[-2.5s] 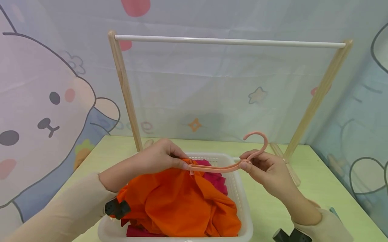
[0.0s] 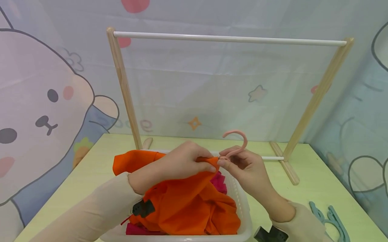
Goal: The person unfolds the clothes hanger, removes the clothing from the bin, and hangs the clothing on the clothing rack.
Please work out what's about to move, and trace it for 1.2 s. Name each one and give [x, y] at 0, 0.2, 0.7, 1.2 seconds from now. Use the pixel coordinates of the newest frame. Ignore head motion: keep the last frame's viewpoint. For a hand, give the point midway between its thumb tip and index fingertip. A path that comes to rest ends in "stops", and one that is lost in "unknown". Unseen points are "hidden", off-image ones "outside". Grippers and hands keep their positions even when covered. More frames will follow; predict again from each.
pink folding hanger: [223, 158] [223, 157] [225, 152] [219, 126]
orange T-shirt: [185, 198] [185, 198] [185, 194] [183, 183]
left hand: [213, 168] [215, 165] [217, 159] [214, 135]
right hand: [219, 159] [218, 159] [217, 155] [225, 144]

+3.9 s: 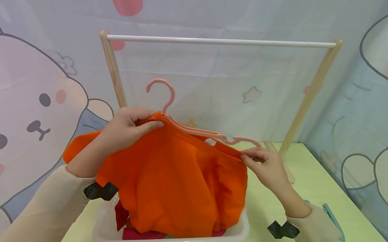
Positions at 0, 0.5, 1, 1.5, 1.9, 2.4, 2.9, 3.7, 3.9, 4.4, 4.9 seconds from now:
pink folding hanger: [165, 115] [157, 123] [164, 127] [180, 130] [196, 135] [206, 137] [198, 133] [199, 137] [200, 139] [202, 132] [206, 131]
orange T-shirt: [173, 178] [173, 180] [174, 182] [177, 183] [183, 186] [188, 188] [185, 186] [185, 188] [185, 188] [186, 189] [188, 190]
left hand: [166, 123] [159, 130] [164, 134] [178, 138] [191, 143] [201, 144] [195, 142] [195, 146] [195, 147] [184, 147] [172, 150]
right hand: [237, 153] [245, 153] [245, 150] [228, 148] [218, 142] [213, 144] [215, 147] [213, 155] [212, 159] [219, 154] [223, 151]

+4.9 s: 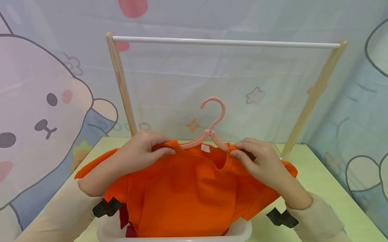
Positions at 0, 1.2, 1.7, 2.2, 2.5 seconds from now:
pink folding hanger: [210, 131] [210, 124] [229, 113] [243, 107] [251, 97]
orange T-shirt: [191, 190] [191, 188] [200, 180] [208, 173] [216, 165]
left hand: [176, 150] [166, 145] [142, 142] [130, 153] [124, 156]
right hand: [226, 151] [243, 149] [260, 140] [270, 135] [279, 128]

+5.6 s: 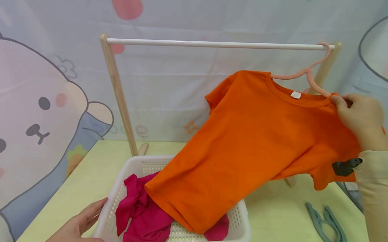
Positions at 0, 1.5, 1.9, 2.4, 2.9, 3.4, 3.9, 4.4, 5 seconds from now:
pink folding hanger: [309, 69] [300, 70] stops
orange T-shirt: [256, 145] [260, 143] [260, 143] [260, 143] [260, 143] [260, 143] [261, 143] [263, 141] [272, 136]
right hand: [326, 101] [279, 115] [255, 141] [234, 170] [228, 181] [227, 183] [228, 180] [233, 175] [249, 155]

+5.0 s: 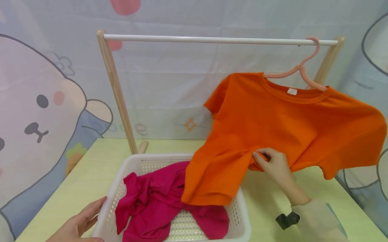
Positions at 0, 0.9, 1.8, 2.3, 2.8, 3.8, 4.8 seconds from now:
orange T-shirt: [273, 133] [284, 128] [280, 129] [281, 129] [281, 129] [281, 129] [284, 127]
right hand: [249, 153] [270, 142] [261, 153] [243, 152] [227, 162] [225, 166] [251, 141]

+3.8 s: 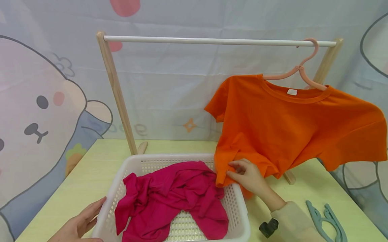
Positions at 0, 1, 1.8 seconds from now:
right hand: [224, 166] [251, 141] [243, 157]

